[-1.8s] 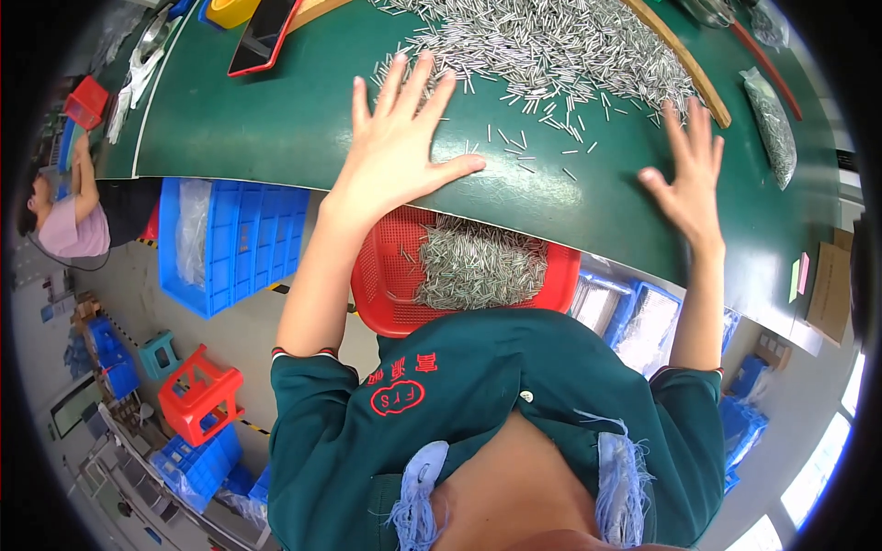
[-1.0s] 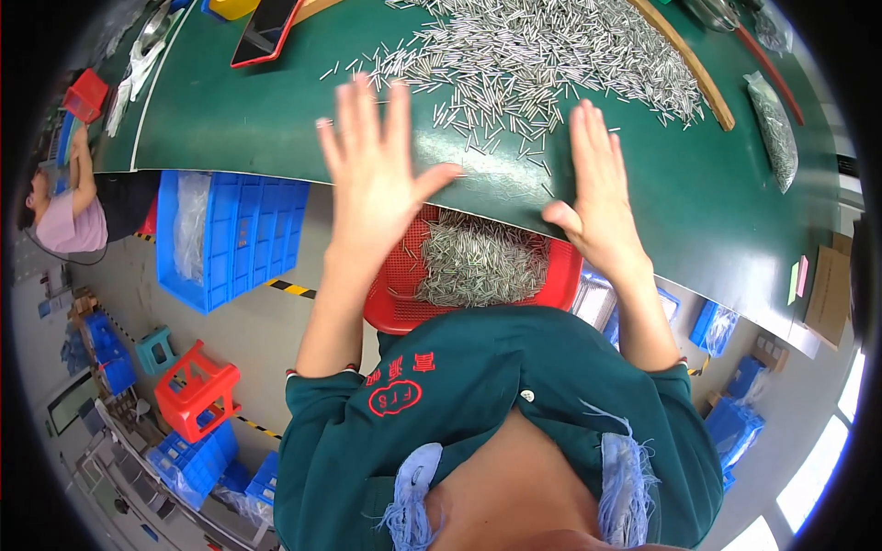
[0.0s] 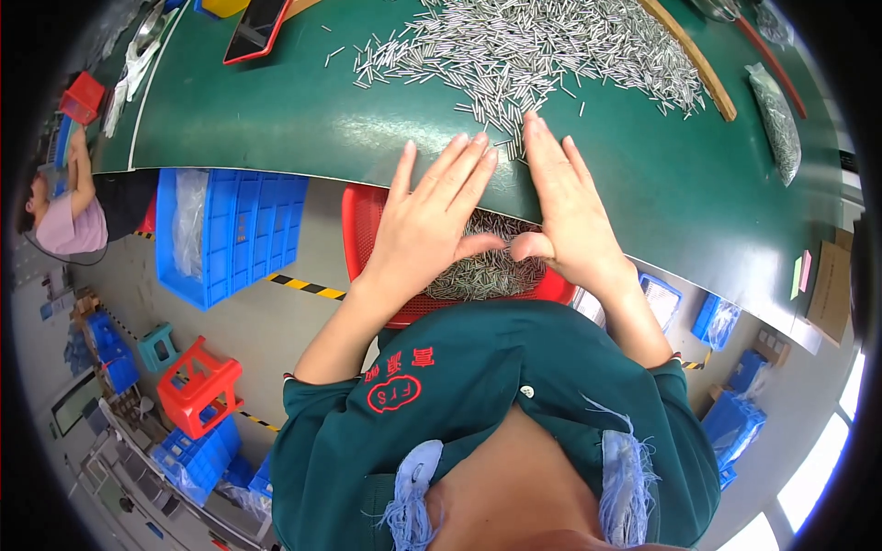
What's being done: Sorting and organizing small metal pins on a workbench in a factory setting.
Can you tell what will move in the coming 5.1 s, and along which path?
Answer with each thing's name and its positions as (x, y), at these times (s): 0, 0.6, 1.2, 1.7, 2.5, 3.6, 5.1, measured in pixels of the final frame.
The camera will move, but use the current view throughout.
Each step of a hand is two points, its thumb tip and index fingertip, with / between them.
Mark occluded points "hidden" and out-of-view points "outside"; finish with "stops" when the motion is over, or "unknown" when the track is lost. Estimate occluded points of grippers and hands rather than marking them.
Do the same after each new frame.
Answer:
bunch of small silver metal pins: (507, 113) (507, 121) (502, 133) (492, 171) (494, 174) (511, 162) (510, 61)
left hand: (500, 249)/(495, 159) (504, 272)/(512, 182) (509, 241)/(507, 143) (482, 217)/(469, 123) (489, 227)/(474, 127) (521, 212)/(510, 110) (485, 229)/(475, 144)
right hand: (502, 261)/(537, 124) (524, 283)/(526, 167) (516, 262)/(514, 132) (521, 271)/(510, 151) (529, 268)/(531, 141) (519, 235)/(528, 110) (535, 225)/(546, 134)

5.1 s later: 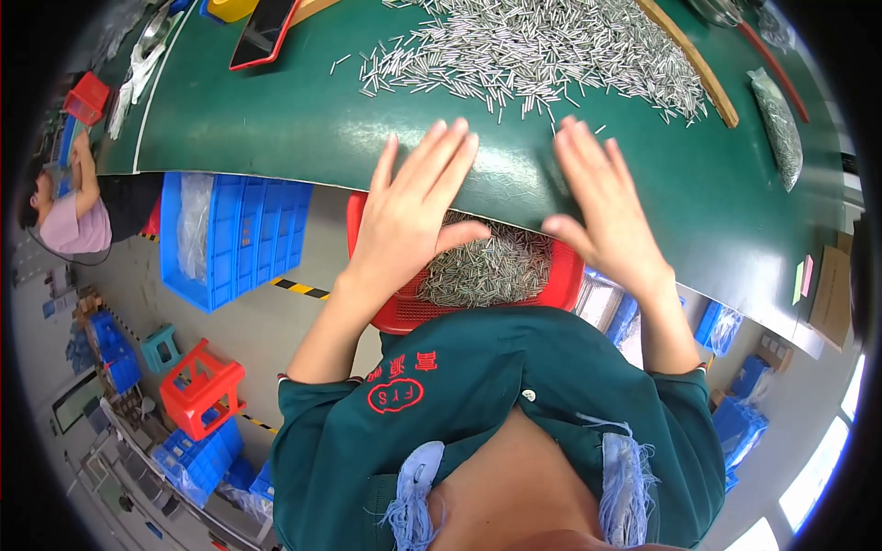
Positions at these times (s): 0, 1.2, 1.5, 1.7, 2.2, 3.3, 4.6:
bunch of small silver metal pins: (517, 69) (483, 158) (482, 159) (481, 156) (489, 167) (497, 62) (490, 146)
left hand: (490, 237)/(481, 152) (457, 236)/(442, 178) (498, 261)/(497, 207) (499, 247)/(494, 191) (486, 232)/(472, 163) (463, 258)/(455, 186) (471, 258)/(447, 174)
right hand: (540, 233)/(552, 143) (529, 274)/(544, 167) (520, 290)/(512, 186) (518, 297)/(508, 187) (515, 281)/(511, 157) (529, 283)/(507, 198) (531, 279)/(537, 174)

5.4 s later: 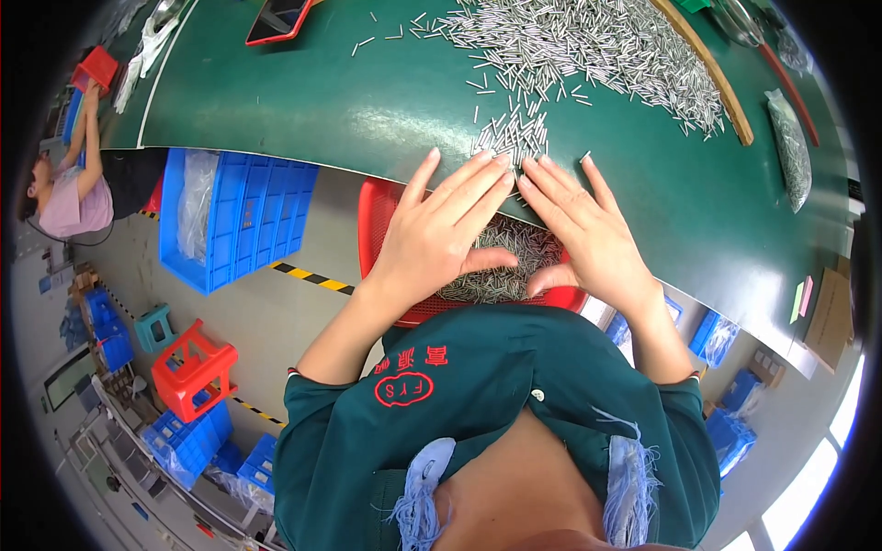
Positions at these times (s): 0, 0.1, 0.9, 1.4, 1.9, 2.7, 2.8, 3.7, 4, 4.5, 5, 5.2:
bunch of small silver metal pins: (513, 141) (512, 139) (517, 149) (519, 151) (513, 175) (519, 178) (512, 175) (513, 59) (529, 99) (520, 135) (516, 143) (511, 144)
left hand: (512, 263)/(506, 178) (512, 261)/(506, 177) (512, 254)/(504, 171) (513, 252)/(511, 159) (504, 251)/(499, 161) (522, 225)/(515, 127) (521, 219)/(507, 119) (455, 85)/(418, 20) (539, 138)/(531, 63) (530, 195)/(534, 111) (502, 223)/(498, 145) (494, 247)/(494, 190)
right hand: (531, 296)/(521, 181) (527, 293)/(517, 184) (529, 283)/(522, 169) (530, 277)/(523, 162) (530, 273)/(522, 163) (521, 263)/(524, 138) (521, 271)/(522, 142) (545, 182)/(588, 88) (512, 200)/(544, 92) (528, 264)/(557, 144) (537, 285)/(553, 178) (534, 292)/(542, 181)

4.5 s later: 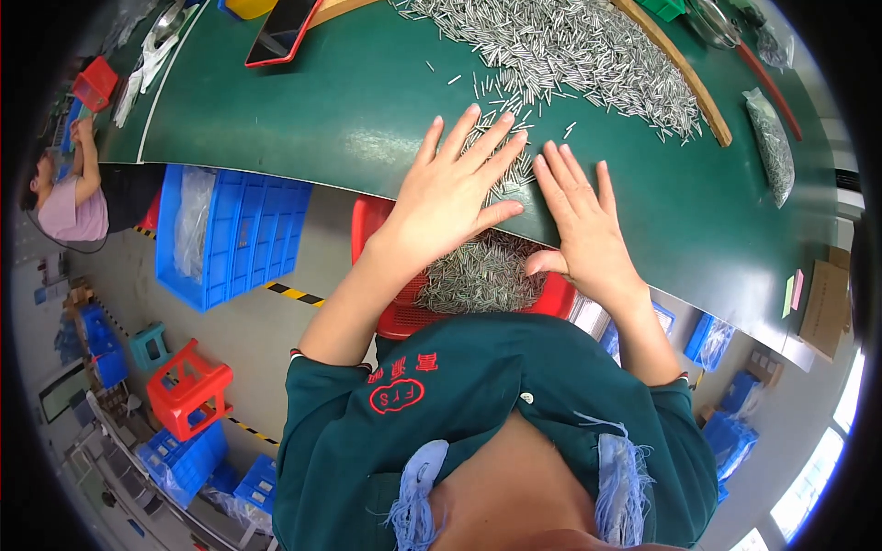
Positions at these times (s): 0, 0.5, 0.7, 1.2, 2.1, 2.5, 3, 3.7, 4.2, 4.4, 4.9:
bunch of small silver metal pins: (503, 152) (499, 159) (494, 160) (494, 160) (490, 143) (484, 132) (486, 148) (481, 183) (486, 181) (485, 193) (492, 115)
left hand: (515, 208)/(515, 128) (488, 236)/(482, 162) (481, 260)/(479, 205) (499, 261)/(503, 208) (504, 269)/(507, 206) (473, 267)/(475, 217) (492, 239)/(479, 163) (486, 254)/(477, 166) (489, 252)/(480, 155) (491, 260)/(483, 169) (499, 195)/(464, 111)
right hand: (514, 274)/(538, 159) (524, 295)/(536, 191) (521, 301)/(526, 195) (526, 312)/(515, 212) (518, 294)/(511, 189) (520, 306)/(502, 219) unknown

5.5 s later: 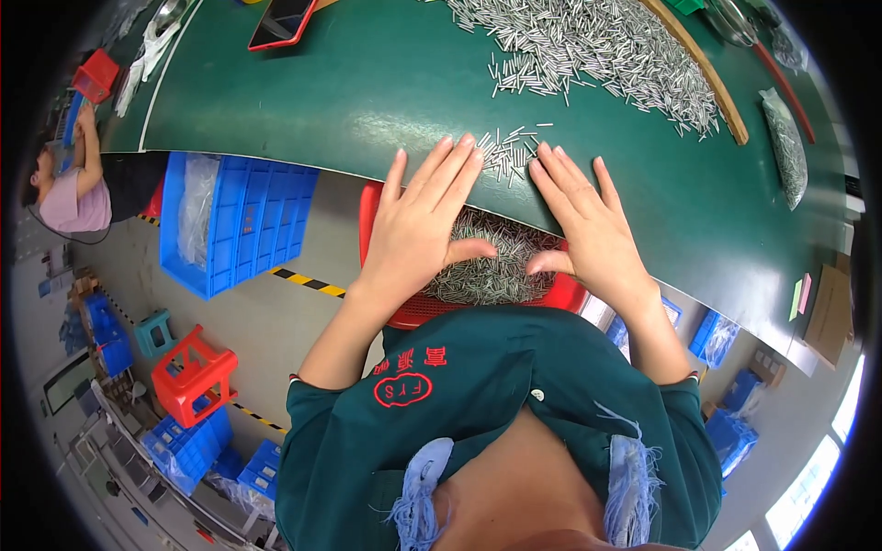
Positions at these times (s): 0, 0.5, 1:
left hand: (502, 259)/(476, 154) (496, 285)/(494, 190) (505, 243)/(490, 141)
right hand: (521, 273)/(535, 160) (522, 287)/(525, 180) (514, 269)/(513, 158)

